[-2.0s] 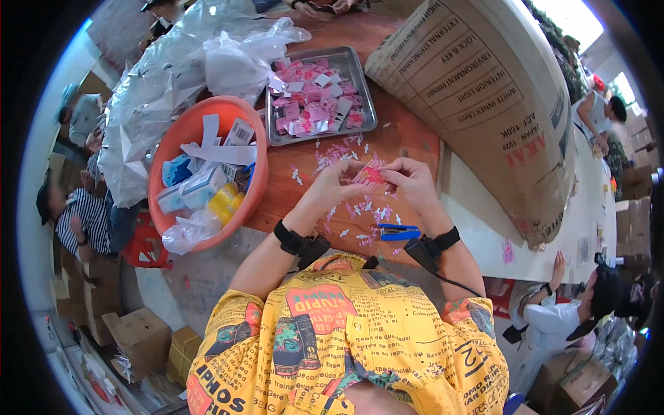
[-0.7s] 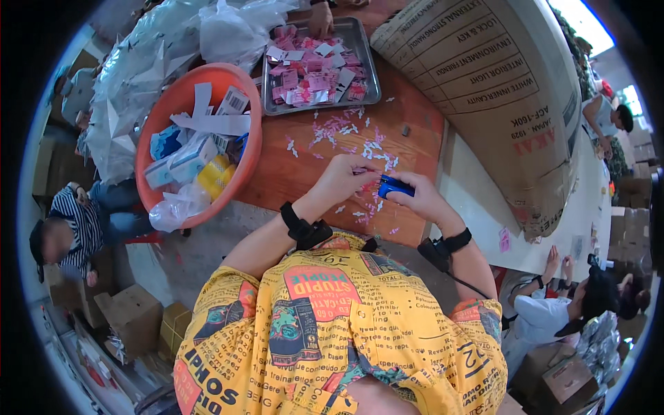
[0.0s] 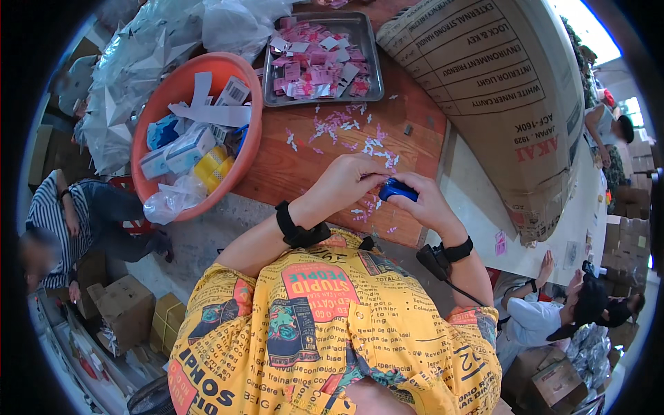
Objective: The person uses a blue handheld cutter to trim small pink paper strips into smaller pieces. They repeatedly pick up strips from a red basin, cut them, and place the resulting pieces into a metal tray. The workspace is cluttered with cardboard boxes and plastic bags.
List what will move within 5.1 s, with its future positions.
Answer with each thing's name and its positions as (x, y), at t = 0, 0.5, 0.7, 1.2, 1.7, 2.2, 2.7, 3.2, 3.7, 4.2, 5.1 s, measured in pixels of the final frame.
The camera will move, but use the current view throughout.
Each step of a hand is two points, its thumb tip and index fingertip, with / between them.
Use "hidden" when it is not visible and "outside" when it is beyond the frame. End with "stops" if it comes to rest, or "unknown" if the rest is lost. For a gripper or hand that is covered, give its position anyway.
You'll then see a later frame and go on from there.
blue stapler: (397, 190) (394, 195) (381, 197) (379, 180) (398, 187) stops
pink carded packet: (379, 181) (375, 186) (377, 189) (381, 174) (396, 175) (442, 191) (504, 241) hidden hidden hidden hidden
pink carded packet: hidden hidden hidden hidden hidden hidden hidden hidden (353, 72) (296, 119) (232, 132)
left hand: (384, 178)/(389, 170) (377, 205)/(378, 182) (368, 204)/(364, 191) (358, 171)/(362, 165) (376, 176)/(375, 170) (393, 191)/(391, 185) (347, 157)/(347, 155) (296, 149)/(300, 147) (299, 126)/(309, 126) (289, 115)/(301, 113) (232, 122)/(242, 117)
right hand: (391, 201)/(392, 182) (387, 207)/(389, 189) (375, 210)/(377, 194) (373, 191)/(379, 185) (397, 170)/(391, 173) (435, 193)/(431, 192) (431, 185)/(432, 182) (331, 87)/(330, 79) (343, 82)/(352, 71) (319, 104)/(322, 88) (310, 58)/(308, 57)

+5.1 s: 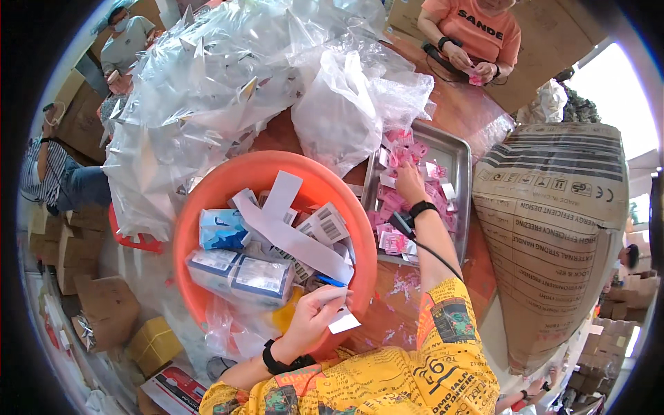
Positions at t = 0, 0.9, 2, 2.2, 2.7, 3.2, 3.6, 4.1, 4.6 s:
pink carded packet: (340, 313) (415, 308) (449, 338) (449, 340) (450, 334) (471, 333) (475, 329) (470, 342) (467, 332)
left hand: (342, 302)/(351, 295) (416, 310)/(420, 301) (448, 342)/(451, 336) (447, 345)/(449, 337) (448, 338)/(452, 327) (467, 339)/(475, 325) (461, 336)/(465, 326) (469, 332)/(471, 331) (467, 327)/(470, 315)
right hand: (400, 178)/(397, 173) (464, 253)/(463, 244) (465, 340)/(467, 337) (462, 342)/(468, 335) (462, 338)/(469, 323) (487, 332)/(490, 323) (489, 330)/(489, 322) (482, 341)/(482, 333) (478, 335)/(482, 323)

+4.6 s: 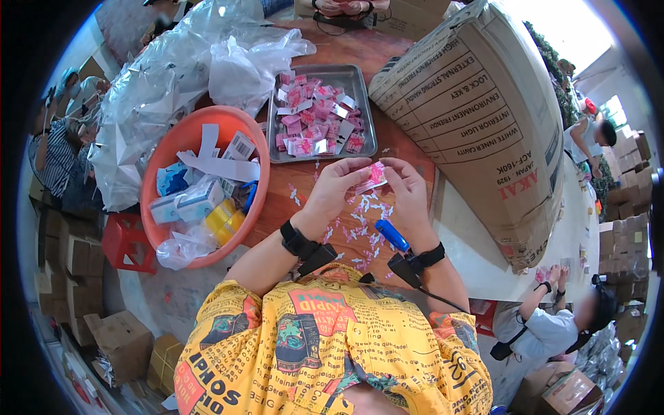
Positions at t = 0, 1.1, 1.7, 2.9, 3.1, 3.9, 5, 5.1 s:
pink carded packet: (372, 176) (373, 174) (365, 174) (361, 180) (363, 181) (347, 178) (395, 186) (392, 190)
left hand: (366, 168)/(371, 162) (367, 182)/(358, 159) (365, 186)/(364, 160) (364, 193)/(357, 168) (367, 192)/(359, 167) (358, 191)/(349, 164) (386, 190)/(385, 189) (382, 195)/(383, 193)
right hand: (384, 173)/(384, 161) (386, 171)/(383, 166) (382, 172)/(374, 172) (377, 173)/(374, 173) (380, 172)/(375, 167) (362, 178)/(357, 171) (411, 185)/(408, 183) (406, 190)/(403, 187)

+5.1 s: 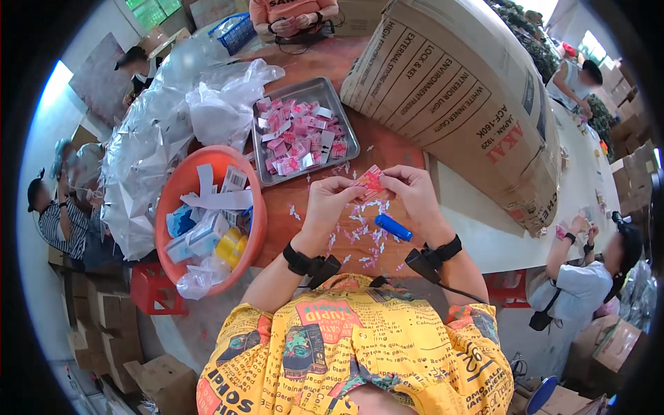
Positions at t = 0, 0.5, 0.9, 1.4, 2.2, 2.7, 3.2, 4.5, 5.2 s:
blue stapler: (393, 227) (393, 227) (393, 227) (386, 221) (386, 211) (385, 213) (385, 214) (373, 222) (398, 231)
pink carded packet: (370, 183) (362, 199) (362, 207) (347, 210) (366, 213) (370, 219) (368, 222) (364, 222) (362, 216)
left hand: (362, 190)/(363, 188) (362, 191)/(364, 185) (358, 193)/(361, 195) (346, 196)/(348, 198) (369, 203)/(371, 198) (372, 206)/(375, 201) (370, 206)/(375, 203) (371, 230)/(366, 225) (363, 219)/(367, 214)
right hand: (383, 180)/(381, 177) (373, 193)/(373, 192) (371, 199)/(371, 200) (387, 231)/(393, 216) (385, 206)/(383, 204) (381, 209)/(383, 208) (380, 210)/(381, 208) (375, 212)/(380, 214) (384, 206)/(381, 206)

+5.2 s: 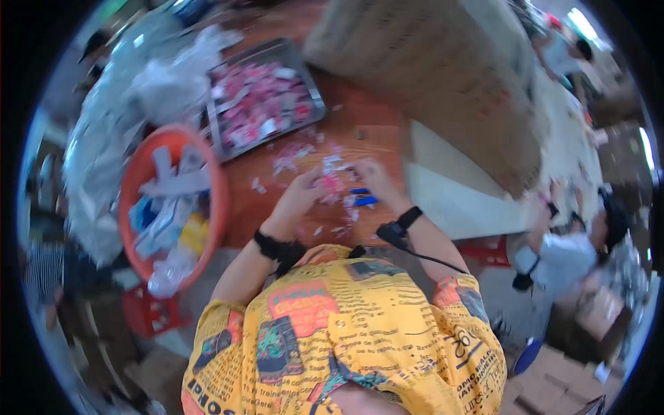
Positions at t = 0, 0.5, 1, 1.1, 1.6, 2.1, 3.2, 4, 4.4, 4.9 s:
pink carded packet: (332, 184) (477, 205) hidden hidden hidden hidden hidden hidden hidden hidden
pink carded packet: hidden hidden hidden hidden hidden hidden hidden (274, 107) (268, 121) (271, 125)
left hand: (333, 188)/(337, 182) (332, 188)/(335, 188) (306, 188)/(308, 189) (299, 189)/(302, 188) (268, 202)/(270, 200) (283, 197)/(285, 196) (295, 195)/(297, 196) (258, 149)/(268, 146) (254, 123)/(262, 113) (251, 126)/(262, 113)
right hand: (355, 171)/(353, 171) (483, 208)/(480, 206) (375, 156)/(374, 157) (347, 149)/(347, 148) (265, 119)/(271, 115) (295, 115)/(298, 113) (257, 130)/(258, 126) (282, 100)/(282, 100) (280, 108)/(278, 110) (284, 109)/(279, 115)

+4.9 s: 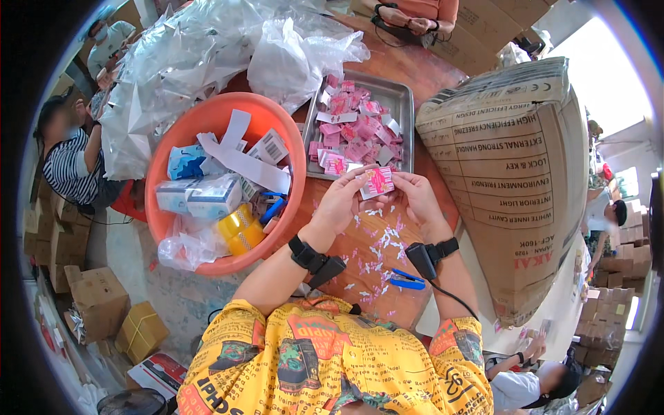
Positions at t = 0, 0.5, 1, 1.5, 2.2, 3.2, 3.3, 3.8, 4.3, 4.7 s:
pink carded packet: (377, 183) (371, 200) (361, 215) (335, 249) (337, 235) (402, 187) (403, 194) (396, 209) (388, 208) (386, 196)
left hand: (364, 174)/(376, 167) (368, 196)/(376, 188) (361, 218)/(367, 209) (331, 245)/(334, 242) (343, 238)/(346, 239) (388, 207)/(389, 175) (395, 207)/(402, 178) (394, 221)/(399, 200) (388, 219)/(390, 197) (385, 210)/(384, 186)
right hand: (395, 176)/(386, 176) (389, 188)/(385, 185) (365, 209)/(363, 211) (362, 108)/(369, 104) (373, 114)/(388, 104) (412, 193)/(412, 196) (409, 201)/(408, 204) (405, 204)/(400, 203) (403, 201)/(397, 204) (400, 191)/(397, 198)

